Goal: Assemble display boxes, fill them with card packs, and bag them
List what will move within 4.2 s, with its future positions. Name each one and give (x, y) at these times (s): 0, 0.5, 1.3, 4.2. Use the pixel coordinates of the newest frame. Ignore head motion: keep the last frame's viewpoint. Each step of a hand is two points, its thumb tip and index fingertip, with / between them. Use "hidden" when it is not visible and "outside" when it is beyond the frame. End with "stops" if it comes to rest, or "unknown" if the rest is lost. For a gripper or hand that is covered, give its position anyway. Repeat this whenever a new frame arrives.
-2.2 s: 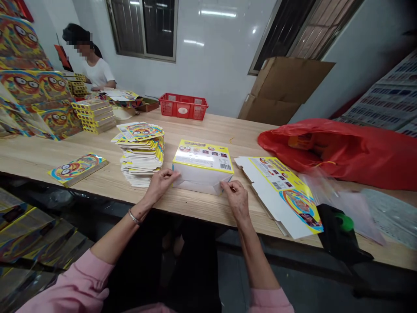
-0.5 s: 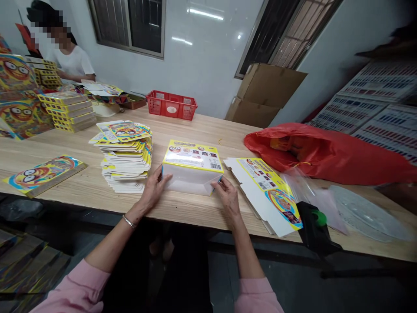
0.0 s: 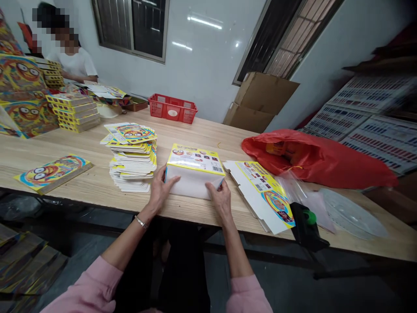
yellow display box in clear plastic bag: (195, 170) (191, 203) outside outside
left hand: (179, 176)/(172, 167) (161, 185)/(161, 179) outside/(35, 294) (46, 184)/(56, 176)
right hand: (207, 182)/(213, 176) (227, 200)/(224, 195) outside/(185, 262) (165, 175)/(171, 166)

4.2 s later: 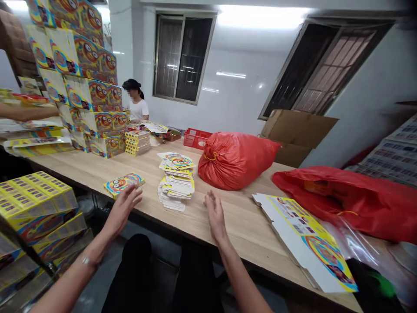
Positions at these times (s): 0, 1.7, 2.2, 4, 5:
foldable white and yellow display box: (306, 239) (306, 222) (279, 251) (217, 289) (213, 312)
right hand: (208, 197)/(210, 190) (297, 224)/(290, 223) (297, 260)/(280, 259) (220, 263)/(214, 267) (248, 262)/(236, 249)

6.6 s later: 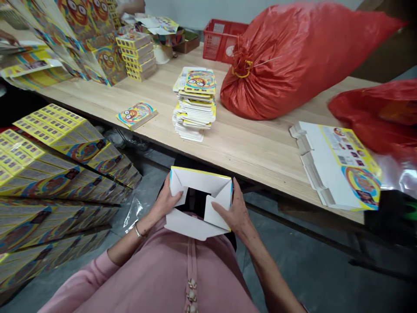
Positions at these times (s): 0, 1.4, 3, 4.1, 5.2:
foldable white and yellow display box: (199, 202) (181, 187) (254, 160) (240, 139) (259, 133)
left hand: (185, 192)/(174, 171) (170, 184)/(146, 177) (246, 205)/(291, 200) (226, 145)/(224, 143) unknown
right hand: (215, 200)/(232, 179) (199, 195)/(211, 186) (251, 202)/(257, 184) (240, 155)/(239, 149) (249, 145)/(244, 148)

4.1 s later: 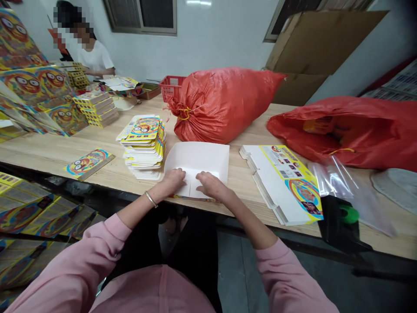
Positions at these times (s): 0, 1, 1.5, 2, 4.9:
foldable white and yellow display box: (195, 172) (200, 170) (199, 184) (193, 176) hidden
stack of yellow card packs: (96, 109) (96, 109) (96, 109) (96, 109) (87, 106)
right hand: (198, 189)/(196, 182) (186, 186)/(186, 188) (168, 211)/(170, 214) (160, 213)/(162, 210) (100, 93)/(104, 108)

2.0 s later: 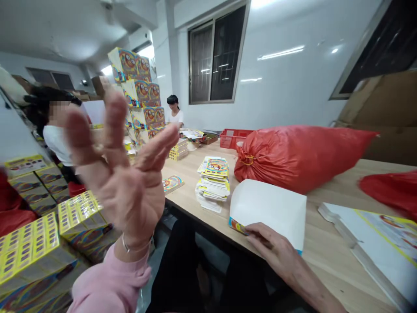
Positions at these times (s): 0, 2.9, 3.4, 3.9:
foldable white and yellow display box: (267, 217) hidden hidden (188, 183)
stack of yellow card packs: (179, 150) (180, 146) (178, 150) (169, 178)
right hand: (248, 236)/(245, 235) (186, 138)/(184, 147) (181, 139)/(179, 146) (171, 165)/(172, 171)

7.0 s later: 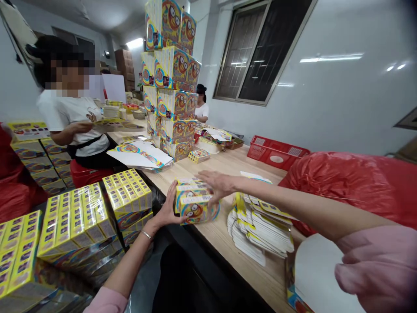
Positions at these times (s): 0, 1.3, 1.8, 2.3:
stack of yellow card packs: (195, 201) (194, 198) (195, 201) outside
left hand: (188, 217)/(181, 187) (179, 182)/(182, 186) (183, 176)/(184, 185) outside
right hand: (208, 209)/(195, 182) (204, 218)/(188, 187) (201, 223)/(185, 191) outside

